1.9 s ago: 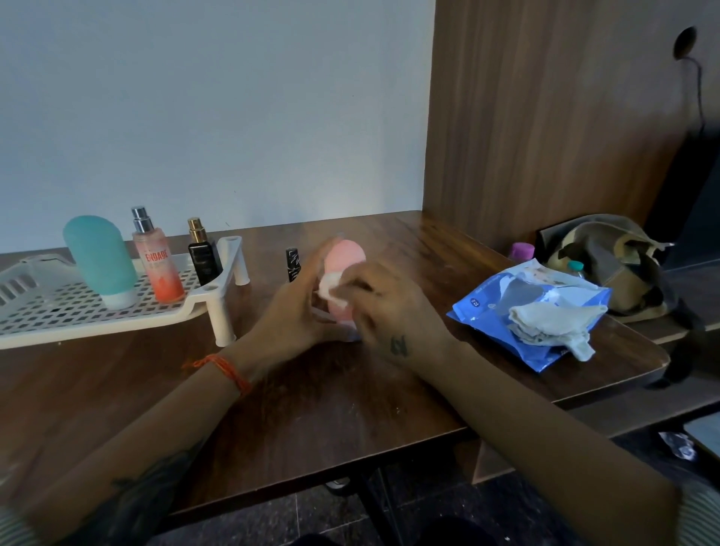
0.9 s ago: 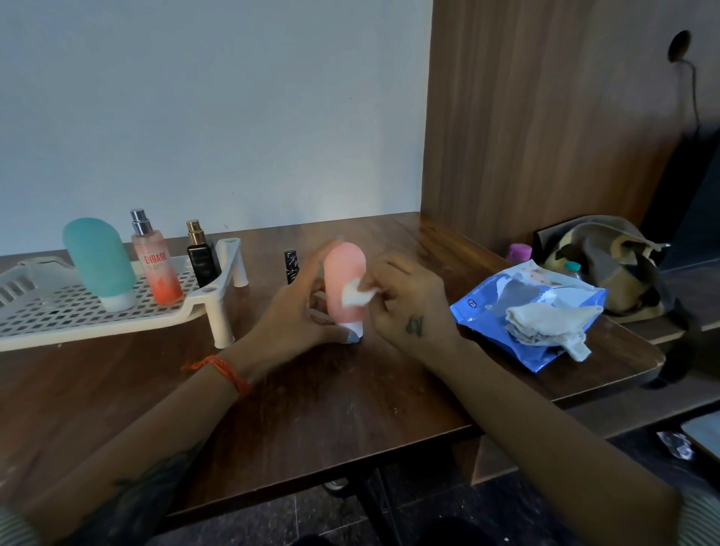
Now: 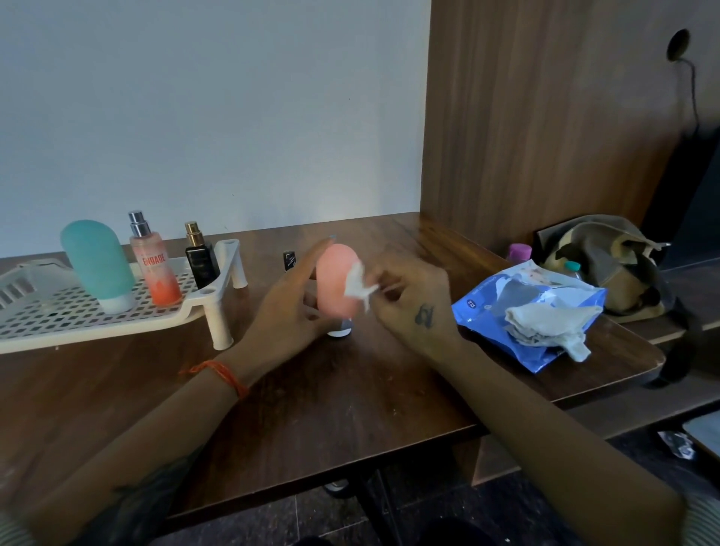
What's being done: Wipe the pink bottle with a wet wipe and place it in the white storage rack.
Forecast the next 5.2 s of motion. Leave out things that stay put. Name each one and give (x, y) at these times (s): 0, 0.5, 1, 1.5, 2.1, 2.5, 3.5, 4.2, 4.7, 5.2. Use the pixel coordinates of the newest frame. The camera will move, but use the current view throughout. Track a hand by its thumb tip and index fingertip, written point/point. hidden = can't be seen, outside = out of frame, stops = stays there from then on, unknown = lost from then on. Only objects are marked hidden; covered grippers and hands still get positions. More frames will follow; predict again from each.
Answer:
small white wet wipe: (358, 285) (351, 283) (355, 264) (333, 268) (353, 266) (351, 272) (337, 293) (337, 302) (358, 296) (362, 295)
left hand: (356, 318)/(335, 232) (357, 320)/(332, 228) (358, 325)/(347, 243) (359, 331)/(349, 251) (358, 328)/(348, 246) (352, 326)/(345, 247) (355, 323)/(336, 244) (355, 335)/(333, 243) stops
right hand: (370, 283)/(371, 287) (363, 287)/(361, 270) (370, 267)/(364, 253) (357, 278)/(346, 258) (371, 274)/(358, 257) (371, 282)/(354, 267) (355, 305)/(354, 294) (356, 308)/(353, 304) (368, 303)/(364, 301) (367, 298)/(361, 296)

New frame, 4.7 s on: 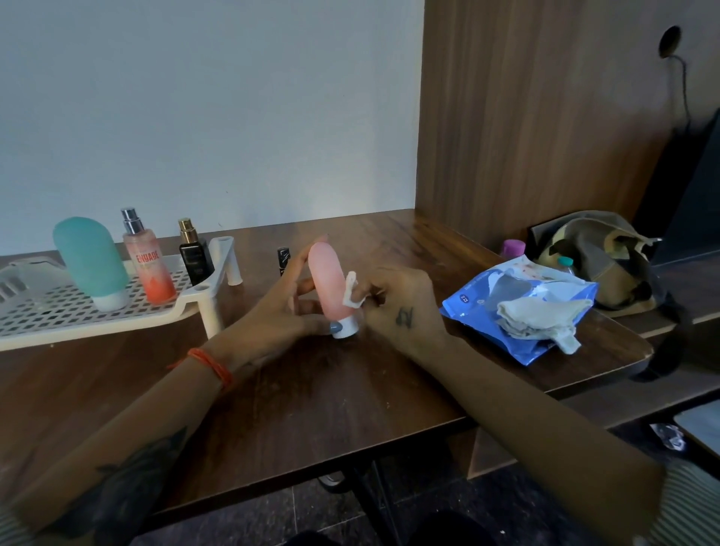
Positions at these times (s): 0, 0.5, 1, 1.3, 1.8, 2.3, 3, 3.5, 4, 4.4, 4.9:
pink squeeze bottle: (330, 287) (331, 288) (333, 290) (334, 288) (335, 283) (336, 297) (339, 284) (340, 287) (324, 261) (327, 257) (327, 263)
small white wet wipe: (352, 292) (356, 290) (349, 275) (352, 300) (335, 308) (326, 287) (338, 316) (338, 239) (346, 289) (346, 310) (374, 284)
left hand: (344, 330)/(326, 240) (346, 331)/(329, 240) (349, 333)/(335, 242) (345, 331)/(338, 242) (343, 333)/(345, 247) (341, 332)/(343, 252) (348, 334)/(349, 244) (344, 325)/(335, 236) (343, 313)/(314, 226) (342, 295)/(309, 210) (350, 296)/(307, 203)
right hand: (362, 299)/(358, 296) (361, 294)/(355, 291) (353, 282)/(355, 266) (359, 299)/(355, 295) (354, 317)/(343, 308) (350, 290)/(337, 288) (364, 335)/(344, 327) (362, 251)/(346, 243) (371, 296)/(354, 282) (347, 317)/(340, 297) (376, 288)/(375, 274)

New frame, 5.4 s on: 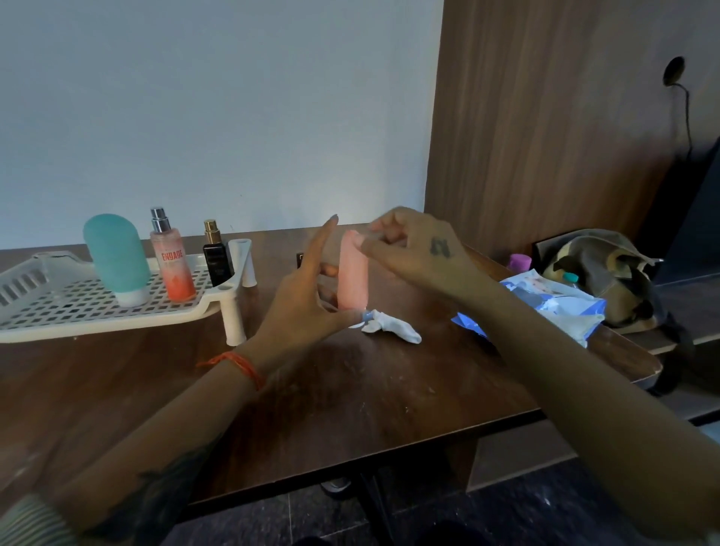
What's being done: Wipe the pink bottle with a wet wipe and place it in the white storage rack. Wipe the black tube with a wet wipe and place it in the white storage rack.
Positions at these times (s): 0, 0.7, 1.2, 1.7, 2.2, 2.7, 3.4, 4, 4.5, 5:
pink squeeze bottle: (352, 278) (222, 265) outside outside (36, 261) (41, 266) (54, 264) (65, 263) stops
slim black tube: (300, 260) (300, 260) (300, 260) (300, 260) (300, 260) (300, 260) (300, 260) (300, 260) (314, 270) (353, 307)
left hand: (371, 312)/(333, 213) (241, 312)/(214, 191) outside outside outside outside (90, 148)/(83, 117) (291, 269)/(295, 217) (320, 294)/(304, 230) (358, 339)/(348, 243)
right hand: (355, 232)/(368, 226) (240, 244)/(222, 223) (39, 172)/(56, 152) (4, 199)/(20, 177) (35, 240)/(48, 219) (39, 247)/(54, 225) (126, 146)/(148, 129) (306, 294)/(315, 260) (302, 285)/(305, 283) (348, 319)/(349, 281)

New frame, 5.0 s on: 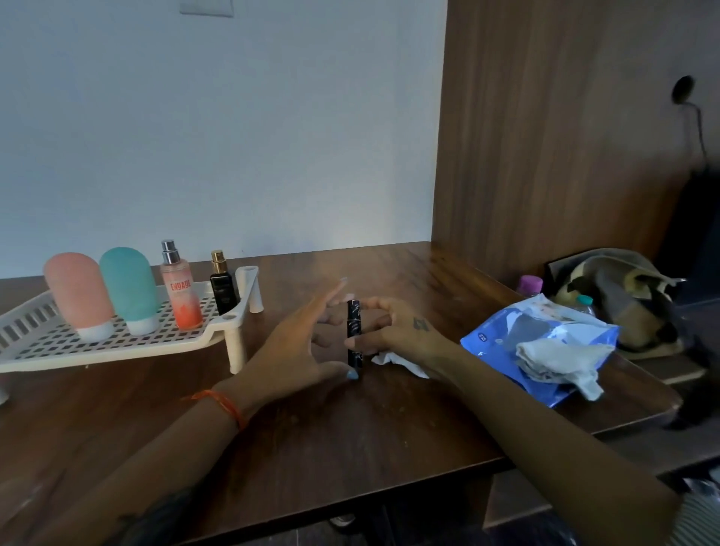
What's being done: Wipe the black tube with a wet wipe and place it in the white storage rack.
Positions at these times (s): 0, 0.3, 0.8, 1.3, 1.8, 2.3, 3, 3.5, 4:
small white wet wipe: (401, 362) (401, 362) (386, 326) (342, 304) (344, 301) (352, 302) (339, 314) (351, 303) (334, 321)
slim black tube: (354, 335) (345, 326) (337, 322) (343, 334) (344, 332) (341, 325) (341, 333) (337, 319) (334, 314)
left hand: (359, 368)/(348, 272) (358, 359)/(340, 270) (353, 357)/(329, 267) (348, 364)/(336, 276) (352, 371)/(341, 284) (351, 364)/(335, 281) (356, 365)/(338, 283) (352, 358)/(334, 279) (341, 354)/(332, 275)
right hand: (350, 347)/(352, 308) (379, 281)/(394, 260) (382, 312)/(384, 318) (357, 302)/(342, 300) (347, 305)/(347, 300) (355, 294)/(350, 292) (351, 314)/(344, 311) (355, 299)/(352, 297) (340, 322)/(334, 314)

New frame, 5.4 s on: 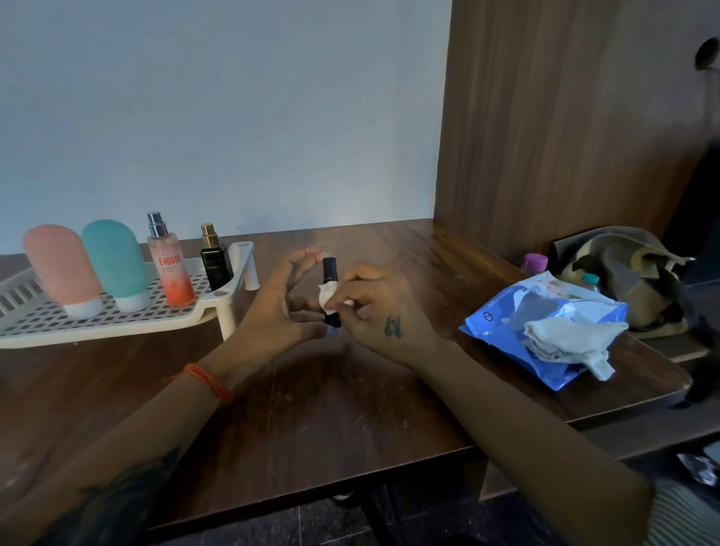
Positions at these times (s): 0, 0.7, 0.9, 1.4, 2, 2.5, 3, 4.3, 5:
small white wet wipe: (330, 296) (337, 272) (335, 291) (338, 276) (337, 294) (326, 308) (334, 327) (332, 276) (337, 282)
slim black tube: (331, 288) (333, 307) (333, 310) (333, 310) (331, 304) (321, 292) (324, 291) (336, 315) (338, 317)
left hand: (336, 330)/(328, 249) (329, 300)/(335, 272) (327, 301)/(337, 272) (332, 302)/(338, 275) (326, 294)/(336, 265) (318, 289)/(322, 259) (320, 291)/(327, 258) (336, 313)/(349, 276) (339, 317)/(348, 277)
right hand: (341, 306)/(334, 301) (355, 271)/(344, 253) (341, 288)/(338, 282) (355, 276)/(343, 265) (347, 288)/(337, 275) (334, 302)/(324, 302) (341, 319)/(332, 318) (355, 278)/(337, 265) (356, 282)/(343, 265)

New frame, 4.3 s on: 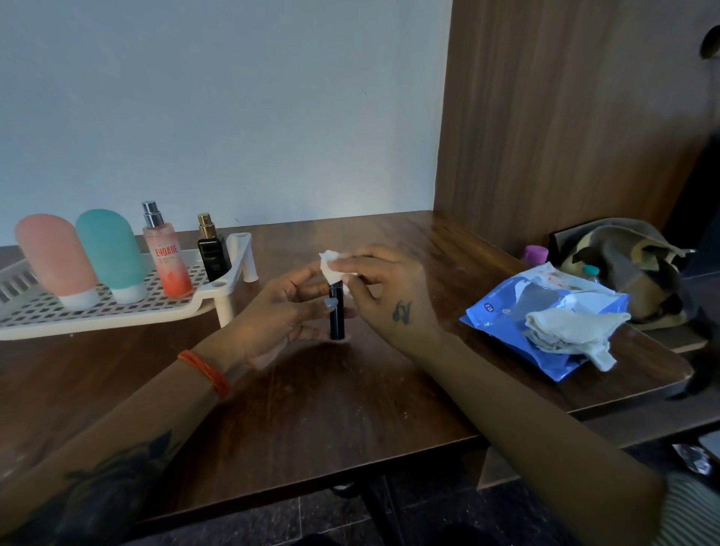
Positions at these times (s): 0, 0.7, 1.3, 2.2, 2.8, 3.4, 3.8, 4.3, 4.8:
small white wet wipe: (332, 267) (337, 272) (337, 272) (335, 273) (338, 266) (322, 300) (326, 302) (334, 317) (329, 277)
slim black tube: (336, 306) (338, 308) (336, 306) (334, 293) (331, 282) (318, 269) (320, 270) (322, 275) (332, 292)
left hand: (336, 304)/(349, 267) (339, 307)/(347, 268) (337, 302)/(344, 262) (335, 293)/(341, 252) (329, 286)/(337, 245) (320, 280)/(323, 240) (323, 280)/(326, 243) (324, 285)/(329, 244) (333, 294)/(338, 256)
right hand: (355, 269)/(337, 255) (356, 273)/(342, 256) (352, 275)/(344, 262) (347, 274)/(340, 262) (349, 268)/(342, 247) (340, 299)/(332, 291) (342, 303)/(334, 296) (340, 305)/(337, 304) (347, 281)/(339, 273)

